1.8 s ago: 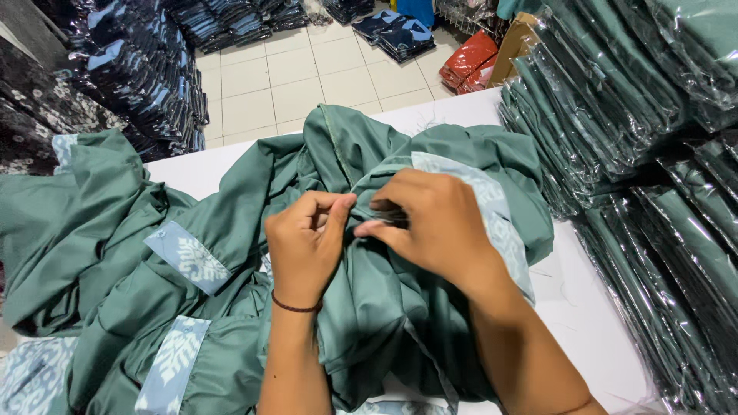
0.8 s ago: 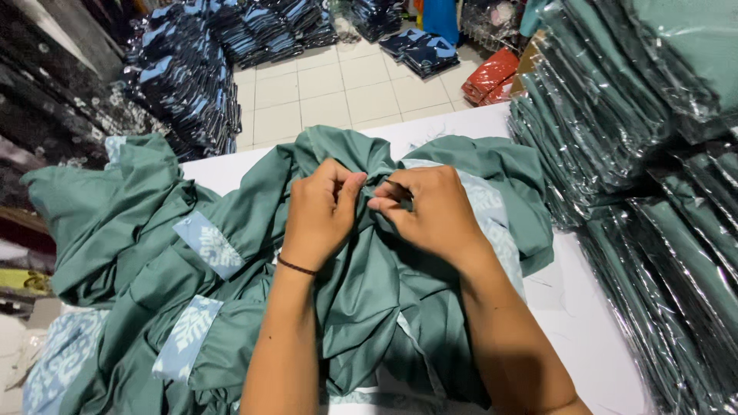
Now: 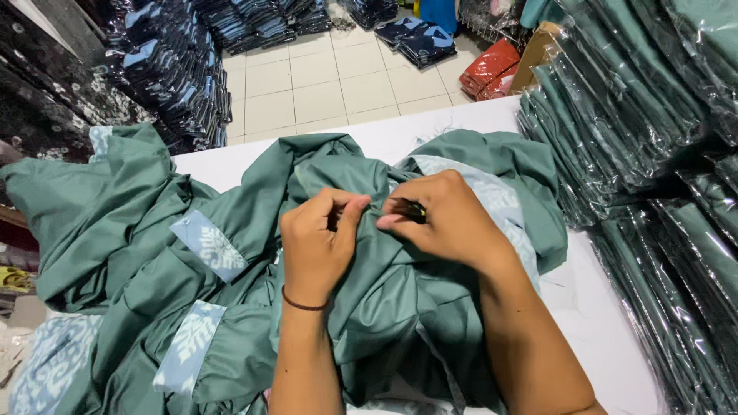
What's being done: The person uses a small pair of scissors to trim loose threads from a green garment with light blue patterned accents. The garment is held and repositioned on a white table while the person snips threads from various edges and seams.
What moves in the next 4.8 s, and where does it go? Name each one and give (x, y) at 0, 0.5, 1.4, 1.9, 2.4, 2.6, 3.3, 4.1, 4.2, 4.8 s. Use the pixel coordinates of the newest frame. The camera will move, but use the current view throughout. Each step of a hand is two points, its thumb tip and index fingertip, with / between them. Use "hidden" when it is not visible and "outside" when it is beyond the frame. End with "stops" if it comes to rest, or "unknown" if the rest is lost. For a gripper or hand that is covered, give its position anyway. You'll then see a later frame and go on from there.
green garment with light blue patterned accents: (381, 277) (382, 282) (385, 288) (381, 285) (372, 293) (371, 294) (370, 293) (372, 294) (371, 294) (379, 283)
small black thread snips: (409, 210) (442, 223) (430, 217) (425, 213) (404, 240) (398, 240) (390, 237) (395, 236) (405, 229) (413, 195)
left hand: (366, 195)/(362, 210) (365, 213)/(352, 192) (359, 229)/(359, 236) (355, 221)/(353, 232) (352, 233)/(350, 237) (345, 238)/(350, 237) (353, 230)/(351, 237) (353, 227)/(351, 237) (344, 221)/(345, 232) (321, 185)/(290, 177)
right hand: (382, 226)/(388, 218) (409, 244)/(413, 229) (399, 239)/(394, 215) (401, 234)/(398, 198) (393, 248)/(381, 238) (387, 246)/(378, 238) (379, 242)/(372, 242) (383, 243)/(376, 239) (389, 235)/(384, 225) (389, 192)/(406, 176)

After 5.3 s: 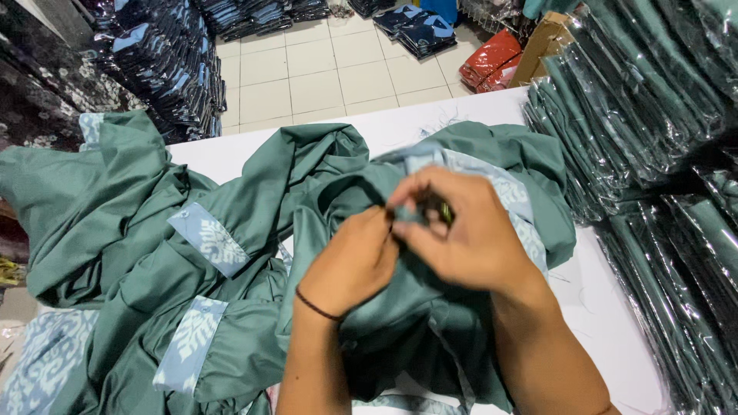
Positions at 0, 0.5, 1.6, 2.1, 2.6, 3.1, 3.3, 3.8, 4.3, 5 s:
green garment with light blue patterned accents: (398, 288) (357, 248) (361, 258) (345, 267) (395, 270) (387, 264) (389, 263) (381, 264) (373, 230) (409, 241)
small black thread snips: (436, 207) (414, 247) (430, 263) (463, 285) (472, 211) (516, 175) (485, 187) (551, 111) outside outside
left hand: (392, 230)/(409, 228) (357, 224)/(368, 179) (240, 234)/(279, 176) (105, 294)/(140, 184) (274, 235)/(302, 204) (247, 201)/(266, 240) (377, 262)/(337, 213) (272, 124)/(263, 84) (237, 35)/outside (226, 160)/(237, 104)
right hand: (398, 232)/(390, 205) (401, 268)/(390, 239) (410, 271)/(386, 266) (430, 315)/(463, 299) (440, 209)/(427, 191) (467, 162)/(482, 167) (425, 194)/(443, 176) (414, 232)/(395, 125) outside outside

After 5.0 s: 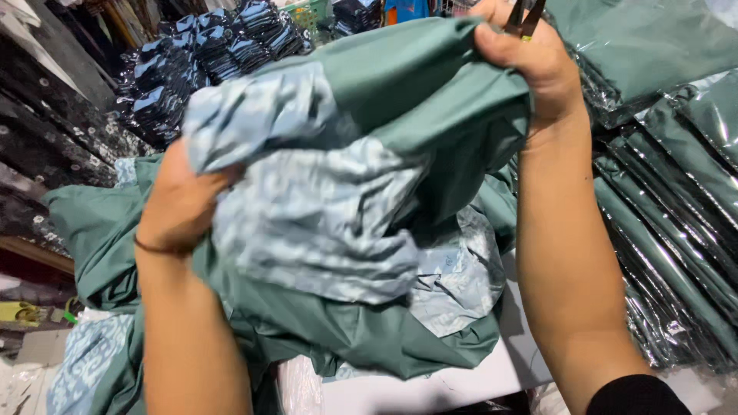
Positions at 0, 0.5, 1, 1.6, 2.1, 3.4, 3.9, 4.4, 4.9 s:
green garment with light blue patterned accents: (363, 202) (405, 198) (404, 251) (381, 256) (380, 255) (396, 190) (377, 246) (384, 240) (360, 232)
small black thread snips: (525, 17) (439, 28) (443, 100) (424, 160) (408, 183) hidden hidden (426, 140) (409, 151)
left hand: (244, 163)/(250, 129) (413, 199)/(350, 161) (361, 210)/(366, 202) (297, 187)/(310, 192) (333, 222)/(316, 241) (368, 218)/(299, 156) (307, 229)/(304, 217) (337, 228)/(286, 213) (420, 245)/(389, 222)
right hand: (482, 31)/(459, 28) (399, 31)/(404, 31) (414, 88)/(411, 87) (383, 166)/(391, 167) (368, 197)/(363, 170) unknown

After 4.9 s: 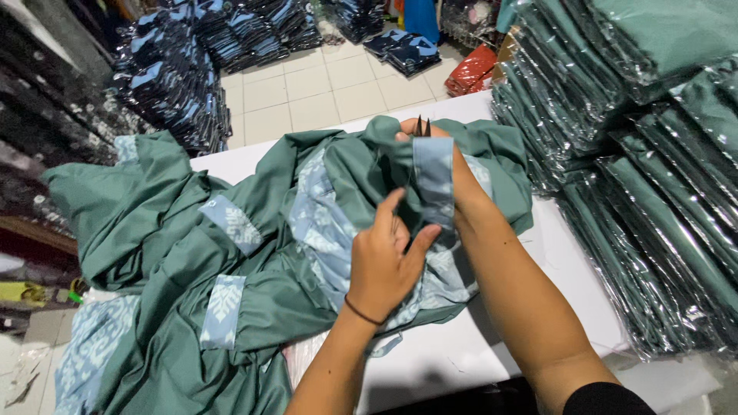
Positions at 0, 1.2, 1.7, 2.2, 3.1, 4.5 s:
green garment with light blue patterned accents: (369, 213) (398, 223) (399, 207) (397, 216) (387, 208) (411, 205)
small black thread snips: (422, 128) (457, 196) (447, 154) (433, 152) (416, 162) (503, 169)
left hand: (435, 226)/(402, 202) (369, 194)/(382, 207) (421, 192)/(396, 173) (382, 140)/(384, 144) (381, 165)/(383, 165) (448, 186)/(451, 187)
right hand: (404, 137)/(402, 141) (420, 199)/(419, 182) (419, 148)/(405, 139) (410, 148)/(412, 138) (405, 169)/(395, 156) (469, 172)/(474, 169)

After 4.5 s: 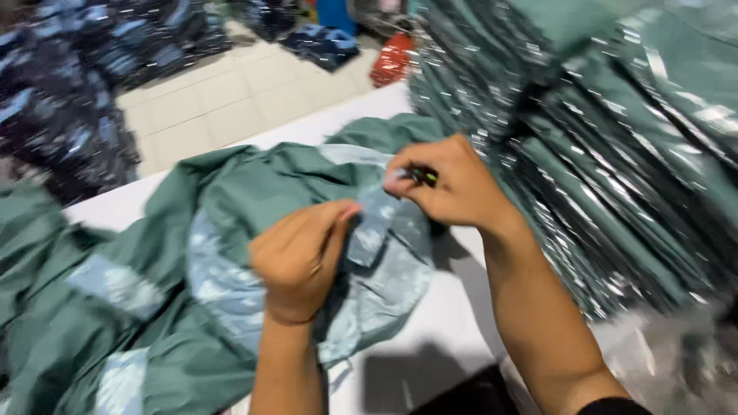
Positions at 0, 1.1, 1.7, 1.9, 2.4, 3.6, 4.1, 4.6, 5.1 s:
green garment with light blue patterned accents: (323, 236) (310, 248) (310, 256) (308, 254) stops
small black thread snips: (420, 175) (481, 170) (375, 178) (361, 177) (347, 183) (342, 204) stops
left hand: (358, 209)/(362, 209) (445, 241)/(399, 224) (304, 181)/(297, 175) (286, 179)/(291, 177) (280, 188)/(282, 195) (304, 191)/(307, 192) (302, 187)/(305, 187) stops
right hand: (384, 184)/(388, 180) (439, 168)/(438, 156) (338, 172)/(338, 159) (323, 179)/(327, 170) (326, 201)/(321, 161) (320, 211)/(321, 211) (324, 205)/(321, 205) stops

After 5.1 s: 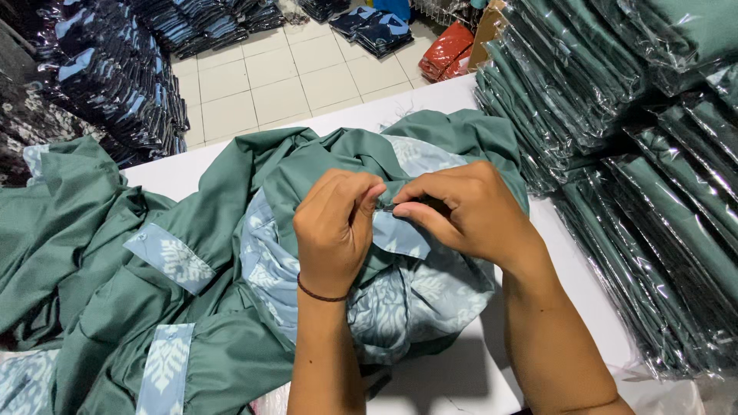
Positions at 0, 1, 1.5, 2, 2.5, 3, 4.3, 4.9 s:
green garment with light blue patterned accents: (371, 254) (395, 232) (400, 215) (375, 253) stops
small black thread snips: (417, 205) (566, 193) (574, 185) (445, 195) (451, 199) (442, 182) (416, 204) (426, 199)
left hand: (381, 182)/(384, 181) (402, 212)/(411, 178) (454, 201)/(456, 185) (388, 201)/(394, 168) (397, 194)/(399, 193) (370, 172)/(373, 181) (387, 181)/(388, 182) (383, 178)/(384, 181)
right hand: (398, 202)/(396, 204) (553, 204)/(544, 202) (516, 214)/(526, 159) (422, 203)/(398, 170) (402, 194)/(402, 204) (421, 177)/(413, 163) (410, 202)/(408, 200) (409, 198)/(407, 199)

